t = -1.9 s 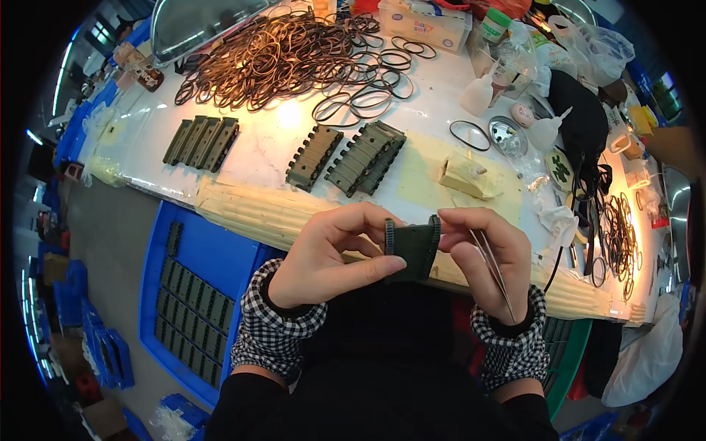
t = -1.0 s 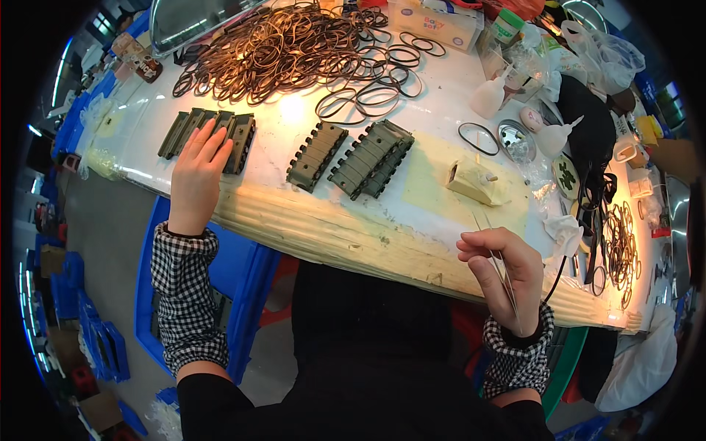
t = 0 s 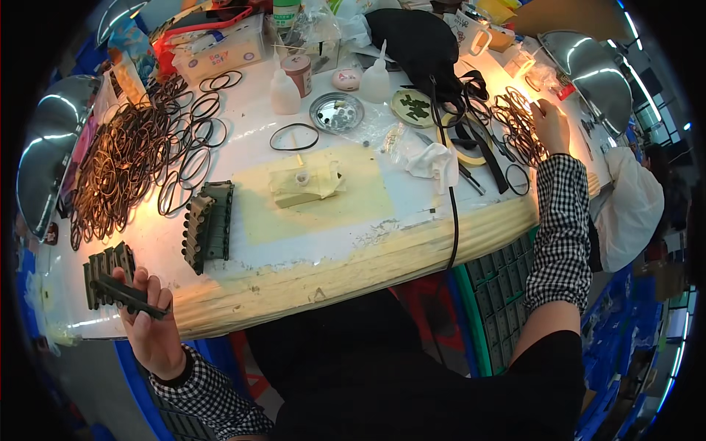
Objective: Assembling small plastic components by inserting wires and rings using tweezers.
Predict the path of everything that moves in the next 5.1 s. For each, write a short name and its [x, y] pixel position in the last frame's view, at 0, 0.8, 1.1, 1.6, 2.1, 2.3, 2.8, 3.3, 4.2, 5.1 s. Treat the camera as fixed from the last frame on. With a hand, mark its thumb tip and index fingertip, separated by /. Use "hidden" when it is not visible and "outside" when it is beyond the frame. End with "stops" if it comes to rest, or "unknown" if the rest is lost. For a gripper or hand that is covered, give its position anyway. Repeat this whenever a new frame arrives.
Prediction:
green toy tank chassis with wheels: [127, 295] [195, 306] [314, 291] [285, 310] [288, 318] [282, 317] [314, 297] [273, 315] [247, 307] [313, 306]
metal tweezers: hidden hidden [411, 228] [522, 123] [501, 140] [488, 151] [424, 200] [415, 220] [390, 230] [375, 327]
black rubber track loop: hidden [464, 99] [355, 223] hidden hidden hidden hidden hidden hidden hidden
black rubber track loop: hidden hidden hidden hidden hidden hidden [358, 245] [338, 252] [312, 272] [329, 314]
left hand: [145, 315]/[121, 262] [225, 337]/[194, 252] [329, 343]/[332, 246] [304, 356]/[308, 265] [306, 364]/[303, 284] [302, 364]/[299, 287] [325, 350]/[338, 264] [276, 369]/[305, 263] [244, 356]/[270, 250] [326, 315]/[314, 275]
right hand: [528, 102]/[532, 104] [484, 100]/[484, 91] [383, 191]/[373, 180] [518, 125]/[522, 119] [528, 124]/[534, 128] [547, 111]/[549, 116] [370, 217]/[373, 238] [359, 233]/[364, 228] [333, 254]/[324, 252] [319, 282]/[319, 273]

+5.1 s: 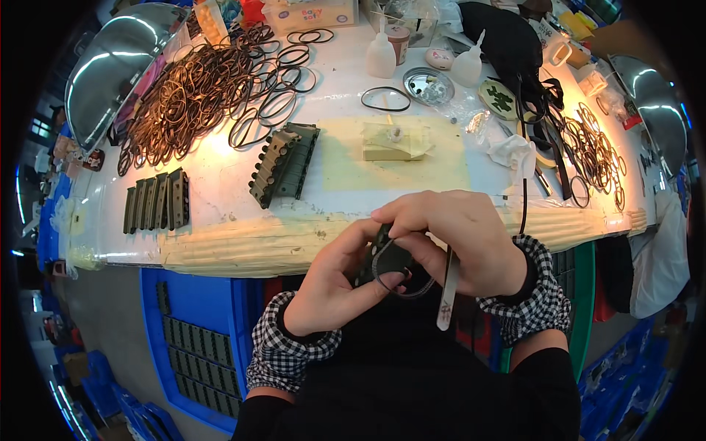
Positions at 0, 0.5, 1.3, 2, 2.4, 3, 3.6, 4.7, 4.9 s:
green toy tank chassis with wheels: [384, 259] [358, 222] [363, 223] [357, 216] [362, 230] [375, 232] [336, 217] stops
metal tweezers: [449, 287] [464, 246] [424, 245] [442, 239] [455, 240] [460, 231] [459, 252] [442, 246] [437, 239]
black rubber track loop: [402, 268] [401, 246] [389, 247] [384, 233] [382, 221] [389, 225] [378, 228] [373, 243] [380, 226]
left hand: [394, 270]/[391, 229] [350, 221]/[358, 192] [359, 223]/[371, 202] [351, 219]/[360, 199] [370, 224]/[366, 199] [369, 219]/[372, 205] [356, 226]/[345, 197] [355, 235]/[352, 201] [360, 226]/[349, 196]
right hand: [404, 232]/[409, 221] [408, 220]/[412, 210] [394, 216]/[401, 211] [394, 213]/[400, 214] [392, 227]/[399, 223] [402, 224]/[399, 236] [396, 226]/[396, 214] [379, 217]/[379, 209] [378, 212]/[383, 202]

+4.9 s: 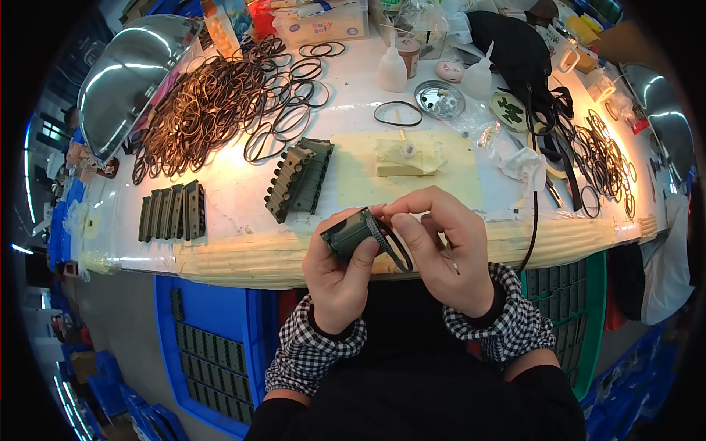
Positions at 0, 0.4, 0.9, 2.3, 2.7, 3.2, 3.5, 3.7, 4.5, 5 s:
green toy tank chassis with wheels: [353, 234] [365, 243] [348, 236] [353, 235] [340, 238] [351, 255] [356, 257] [350, 255] stops
metal tweezers: [448, 256] [463, 265] [460, 278] [446, 285] [424, 320] [560, 311] [536, 324] [539, 324] [564, 316] [534, 352]
black rubber track loop: [392, 243] [390, 235] [377, 238] [373, 261] [367, 269] [340, 258] [346, 260] [340, 259] [339, 260] [333, 256]
left hand: [372, 242]/[361, 213] [374, 231]/[370, 212] [369, 238]/[357, 209] [354, 241]/[364, 212] [341, 252]/[345, 218] [328, 249]/[340, 210] [332, 249]/[347, 212] [328, 245]/[339, 211] [327, 249]/[340, 211] [322, 247]/[336, 209]
right hand: [389, 229]/[394, 219] [397, 240]/[400, 236] [393, 254]/[396, 240] [392, 244]/[381, 224] [406, 268]/[401, 245] [559, 308]/[561, 309] [537, 327]/[543, 321] [538, 328]/[543, 321] [561, 316]/[568, 312] [532, 352]/[553, 334]

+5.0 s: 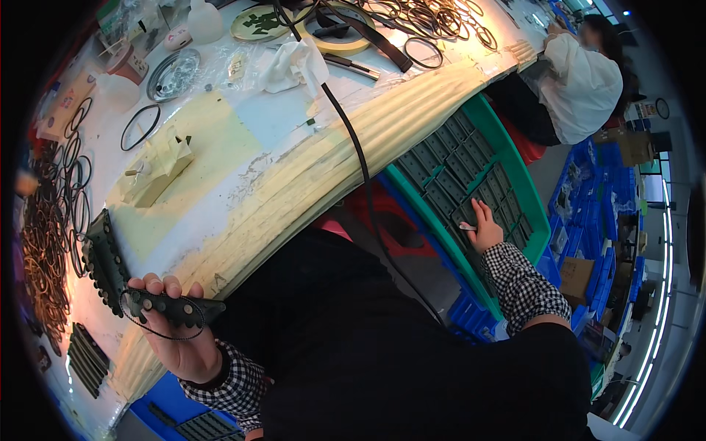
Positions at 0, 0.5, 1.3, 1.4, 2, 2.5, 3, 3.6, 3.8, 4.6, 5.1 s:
green toy tank chassis with wheels: [173, 308] [173, 306] [177, 304] [177, 302] [148, 314] [152, 305] [155, 299] [156, 301] [156, 296] [149, 310] [140, 333]
metal tweezers: [468, 227] [472, 229] [492, 217] [497, 192] [200, 298] [207, 284] [210, 273] [194, 265] [196, 263] [192, 267] [204, 367]
black rubber track loop: [163, 319] [163, 316] [171, 316] [171, 317] [149, 295] [156, 287] [159, 280] [160, 287] [163, 284] [166, 300] [149, 329]
left hand: [149, 320]/[135, 276] [147, 319]/[135, 275] [150, 312]/[139, 271] [151, 310]/[142, 271] [160, 302]/[135, 288] [164, 297]/[144, 279] [165, 290]/[146, 274] [165, 287]/[140, 278] [166, 286]/[146, 274] [155, 311]/[141, 287] [140, 335]/[144, 307]
right hand: [465, 228]/[476, 200] [467, 227]/[483, 201] [487, 214]/[506, 193] [492, 187]/[509, 172] [156, 313]/[155, 298] [163, 299]/[181, 299] [166, 291]/[182, 292] [152, 282]/[166, 285] [154, 281]/[169, 283] [157, 293]/[178, 288] [156, 328]/[164, 326]

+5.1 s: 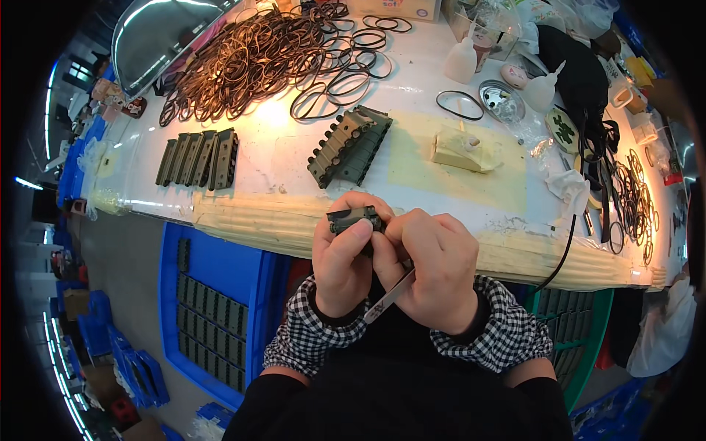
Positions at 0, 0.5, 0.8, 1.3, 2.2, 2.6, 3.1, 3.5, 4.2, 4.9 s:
metal tweezers: [389, 298] [377, 311] [380, 320] [421, 320] [424, 318] [431, 313] [412, 307] [420, 299] [421, 295] [416, 309]
black rubber track loop: [372, 229] [362, 237] [352, 247] [347, 229] [363, 230] [358, 229] stops
left hand: [361, 225]/[381, 212] [345, 218]/[370, 217] [326, 213]/[353, 213] [308, 194]/[335, 196] [321, 184]/[347, 186] [318, 181]/[344, 183] [318, 182]/[342, 183] [318, 180]/[342, 181] [317, 182]/[342, 187] [317, 180]/[339, 182]
right hand: [378, 236]/[396, 244] [368, 253]/[379, 250] [361, 277]/[378, 265] [404, 268]/[398, 258] [410, 269]/[407, 260] [397, 270]/[401, 262] [387, 259]/[400, 255] [392, 262]/[399, 252] [385, 267]/[402, 248] [393, 264]/[397, 246]

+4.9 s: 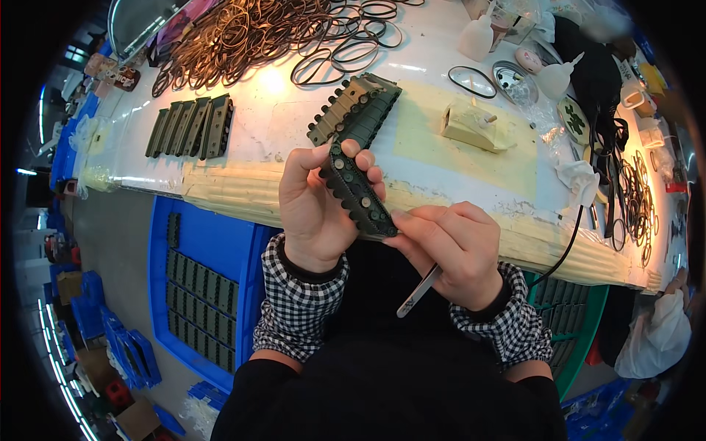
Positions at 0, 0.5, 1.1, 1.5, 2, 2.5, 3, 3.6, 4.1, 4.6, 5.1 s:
green toy tank chassis with wheels: [357, 193] [356, 199] [375, 201] [373, 208] [374, 216] [374, 211] [423, 203] stops
metal tweezers: [419, 291] [426, 291] [475, 246] [476, 246] [474, 249] [472, 250] [505, 154] [543, 190] [538, 193] [540, 196] [538, 199]
black rubber track loop: [357, 197] [362, 202] [405, 196] [401, 202] [402, 209] [402, 204] [420, 206] stops
thin glue applicator stick: hidden hidden hidden hidden hidden hidden [484, 110] [457, 153] stops
left hand: [317, 146]/[340, 150] [320, 165]/[351, 167] [399, 208]/[399, 189] [398, 214]/[393, 197] [399, 220]/[395, 199] [393, 216]/[392, 196] [397, 157]/[421, 164] [399, 157]/[426, 169] [396, 161]/[439, 157] [400, 157]/[427, 170] [397, 157]/[425, 170]
right hand: [396, 242]/[402, 222] [401, 247]/[408, 228] [414, 211]/[421, 203] [412, 217]/[419, 209] [410, 222]/[416, 218] [410, 219]/[417, 213] [494, 123]/[498, 110] [496, 135]/[478, 138] [488, 135]/[475, 140] [492, 137]/[479, 140] [490, 139]/[480, 143]

